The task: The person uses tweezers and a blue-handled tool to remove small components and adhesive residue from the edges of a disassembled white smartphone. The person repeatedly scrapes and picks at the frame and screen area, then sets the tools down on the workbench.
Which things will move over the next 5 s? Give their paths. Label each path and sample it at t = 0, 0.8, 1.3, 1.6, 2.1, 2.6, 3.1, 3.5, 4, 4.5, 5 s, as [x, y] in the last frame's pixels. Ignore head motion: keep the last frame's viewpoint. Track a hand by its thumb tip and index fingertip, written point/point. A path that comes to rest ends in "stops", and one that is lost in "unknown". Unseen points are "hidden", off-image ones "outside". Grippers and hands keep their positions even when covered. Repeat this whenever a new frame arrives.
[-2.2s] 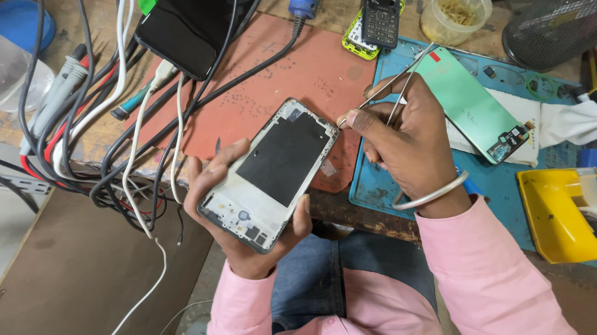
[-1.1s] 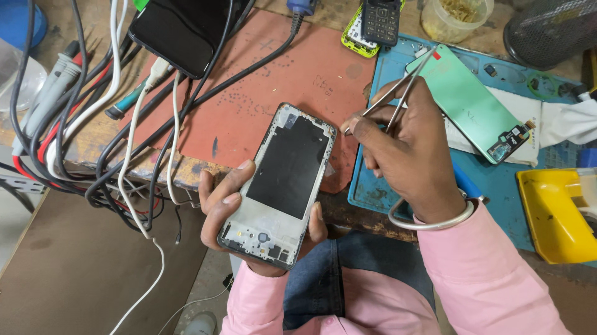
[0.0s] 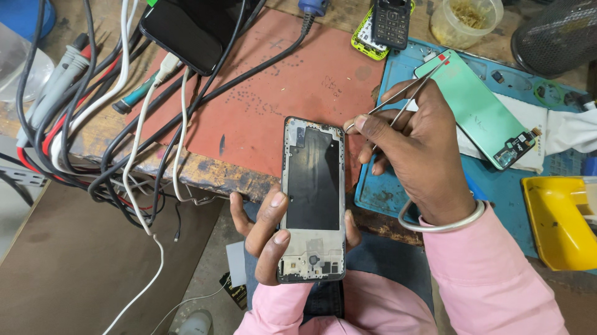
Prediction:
disassembled white smartphone: [312, 199] [310, 198] [313, 198] [313, 199] [313, 198] [312, 198] [296, 195] [308, 217] [317, 214] [329, 220] [329, 213]
metal tweezers: [399, 98] [398, 95] [401, 97] [401, 99] [398, 98] [400, 99] [423, 96] [519, 127] [549, 185] [563, 210] [570, 249]
left hand: [348, 209]/[294, 205] [346, 210]/[296, 194] [349, 210]/[301, 192] [347, 209]/[300, 192] [348, 210]/[298, 194] [346, 209]/[296, 195] [335, 204]/[256, 207] [331, 271]/[237, 228] [311, 279]/[242, 211] [297, 273]/[259, 190] [287, 262]/[279, 192]
right hand: [364, 119]/[388, 97] [361, 114]/[386, 94] [364, 117]/[389, 98] [364, 120]/[390, 102] [361, 120]/[387, 98] [358, 125]/[388, 101] [389, 119]/[408, 101] [444, 180]/[469, 147] [425, 205]/[503, 165] [455, 196]/[480, 191] [456, 193]/[464, 193]

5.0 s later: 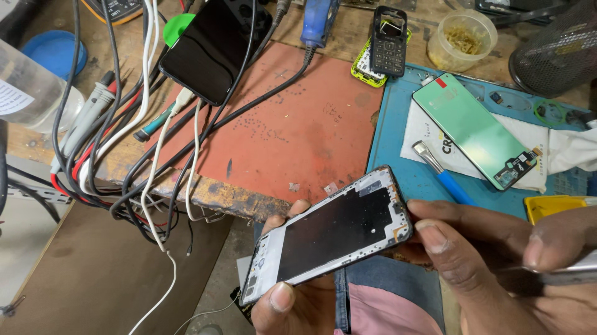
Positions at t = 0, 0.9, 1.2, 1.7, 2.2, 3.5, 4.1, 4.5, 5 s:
disassembled white smartphone: [324, 237] [331, 258] [331, 246] [330, 258] [340, 263] [330, 186] [332, 194] [329, 202] [332, 206]
metal tweezers: [555, 276] [526, 109] [432, 178] [397, 196] stops
blue-handled pry tool: [450, 183] [450, 183] [450, 183] [475, 184] [469, 235] [345, 150] [330, 176] [403, 142] [449, 170]
left hand: [283, 286]/[279, 216] [271, 207]/[367, 198] [278, 208]/[315, 159] [263, 212]/[346, 183] [279, 224]/[365, 204] [251, 160]/[304, 126] [250, 164]/[300, 132] [252, 158]/[336, 139] [257, 166]/[335, 147]
right hand: [442, 220]/[451, 220] [416, 175]/[458, 151] [424, 192]/[437, 177] [466, 197]/[485, 177] [431, 226]/[457, 199] [352, 140]/[371, 129] [346, 148]/[363, 133] [446, 149]/[439, 133] [515, 153]/[464, 146]

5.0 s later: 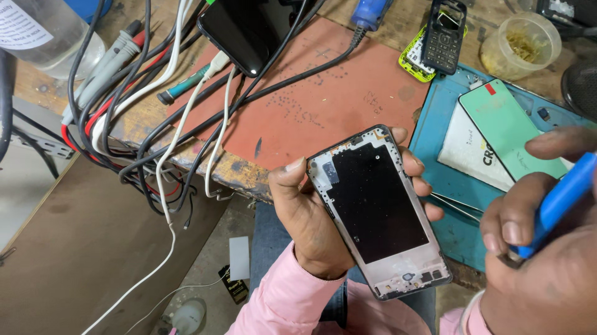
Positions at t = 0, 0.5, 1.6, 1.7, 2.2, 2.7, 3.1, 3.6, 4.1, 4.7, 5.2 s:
disassembled white smartphone: [379, 212] [387, 211] [381, 212] [382, 211] [382, 210] [387, 210] [390, 212] [391, 213] [389, 212] [385, 211] [384, 213]
blue-handled pry tool: [562, 200] [515, 221] [452, 212] [450, 210] [448, 212] [458, 211] [446, 220] [444, 222] [452, 215] [449, 215] [441, 226]
left hand: [297, 155]/[392, 148] [309, 175]/[396, 145] [303, 182]/[375, 148] [304, 181]/[379, 148] [304, 182]/[372, 156] [308, 182]/[379, 149] [310, 185]/[388, 152] [308, 188]/[385, 153] [301, 188]/[375, 149] [300, 188]/[368, 151] [303, 191]/[374, 154]
right hand: outside/[538, 168] [497, 180]/[473, 172] [426, 179]/[433, 173] [422, 179]/[431, 173] [419, 187]/[438, 167] [422, 187]/[438, 165] [412, 191]/[427, 170] [411, 194]/[427, 173] [425, 184]/[442, 162] [416, 188]/[436, 165] [407, 188]/[420, 172]

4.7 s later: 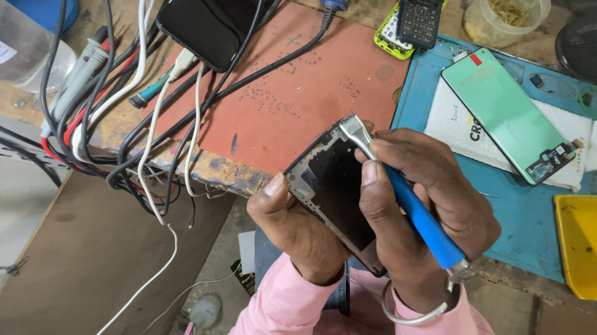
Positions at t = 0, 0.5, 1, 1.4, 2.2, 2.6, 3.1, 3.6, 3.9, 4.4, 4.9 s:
disassembled white smartphone: [350, 195] [348, 198] [347, 198] [345, 201] [355, 203] [343, 208] [336, 198] [341, 210] [347, 216] [351, 218] [361, 228]
blue-handled pry tool: [405, 195] [396, 207] [415, 193] [408, 206] [438, 219] [478, 165] [425, 128] [427, 142] [447, 180] [459, 185] [466, 189]
left hand: [262, 178]/[328, 135] [264, 182]/[335, 138] [263, 179]/[321, 145] [266, 183]/[324, 149] [273, 178]/[336, 143] [260, 161]/[351, 141] [273, 155]/[352, 145] [279, 162]/[359, 143] [284, 167]/[359, 142] [291, 163]/[361, 144] [300, 174]/[370, 151]
right hand: [369, 170]/[387, 144] [357, 170]/[370, 153] [375, 159]/[395, 142] [356, 162]/[384, 144] [378, 173]/[400, 161] [407, 154]/[417, 145] [348, 120]/[375, 116] [353, 140]/[371, 135] [368, 166]/[387, 158] [378, 181]/[398, 178] [383, 175]/[399, 168]

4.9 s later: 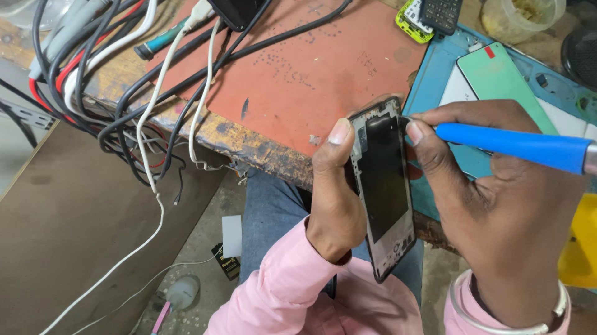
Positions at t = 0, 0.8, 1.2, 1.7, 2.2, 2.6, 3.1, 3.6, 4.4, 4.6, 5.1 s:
disassembled white smartphone: [382, 188] [377, 183] [373, 183] [375, 184] [378, 182] [365, 185] [355, 187] [354, 177] [349, 184] [351, 181] [362, 171]
metal tweezers: [453, 173] [453, 173] [453, 173] [453, 173] [453, 173] [453, 173] [453, 173] [453, 173] [441, 158] [505, 141] [452, 62]
blue-handled pry tool: [504, 141] [454, 198] [449, 185] [449, 197] [425, 146] [550, 242] [492, 193] [453, 142] [455, 146] [455, 146] hidden
left hand: [329, 128]/[396, 115] [318, 127]/[391, 117] [314, 125]/[388, 103] [310, 136]/[385, 116] [313, 136]/[383, 118] [275, 137]/[370, 123] [260, 141]/[364, 113] [263, 132]/[363, 110] [261, 123]/[369, 105] [264, 125]/[367, 109] [282, 118]/[371, 107]
right hand: [419, 128]/[435, 123] [456, 187]/[461, 145] [464, 216]/[458, 170] [465, 230]/[468, 192] [435, 180]/[446, 141] [564, 243]/[548, 214] [463, 194]/[486, 162] [465, 157]/[469, 138] [456, 204]/[471, 183] [492, 177]/[492, 176] [476, 114]/[466, 97]

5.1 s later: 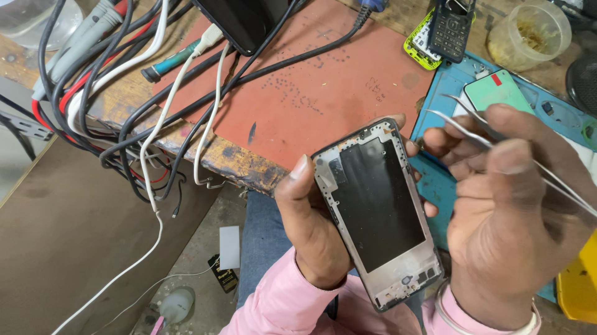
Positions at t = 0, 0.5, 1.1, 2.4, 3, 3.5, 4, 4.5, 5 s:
metal tweezers: [518, 158] [440, 143] [473, 165] [454, 157] [470, 171] [463, 160] [465, 162] [463, 193] [477, 209]
left hand: [295, 155]/[388, 145] [290, 148]/[383, 145] [291, 156]/[383, 156] [293, 158]/[387, 149] [294, 165]/[385, 158] [295, 164]/[383, 154] [298, 168]/[381, 155] [290, 172]/[378, 142] [288, 170]/[382, 144]
right hand: [506, 167]/[491, 144] [419, 136]/[436, 129] [428, 139]/[447, 133] [423, 129]/[448, 132] [427, 136]/[456, 143] [434, 133]/[455, 141] [437, 137]/[458, 142] [420, 173]/[440, 159] [444, 172]/[459, 153]

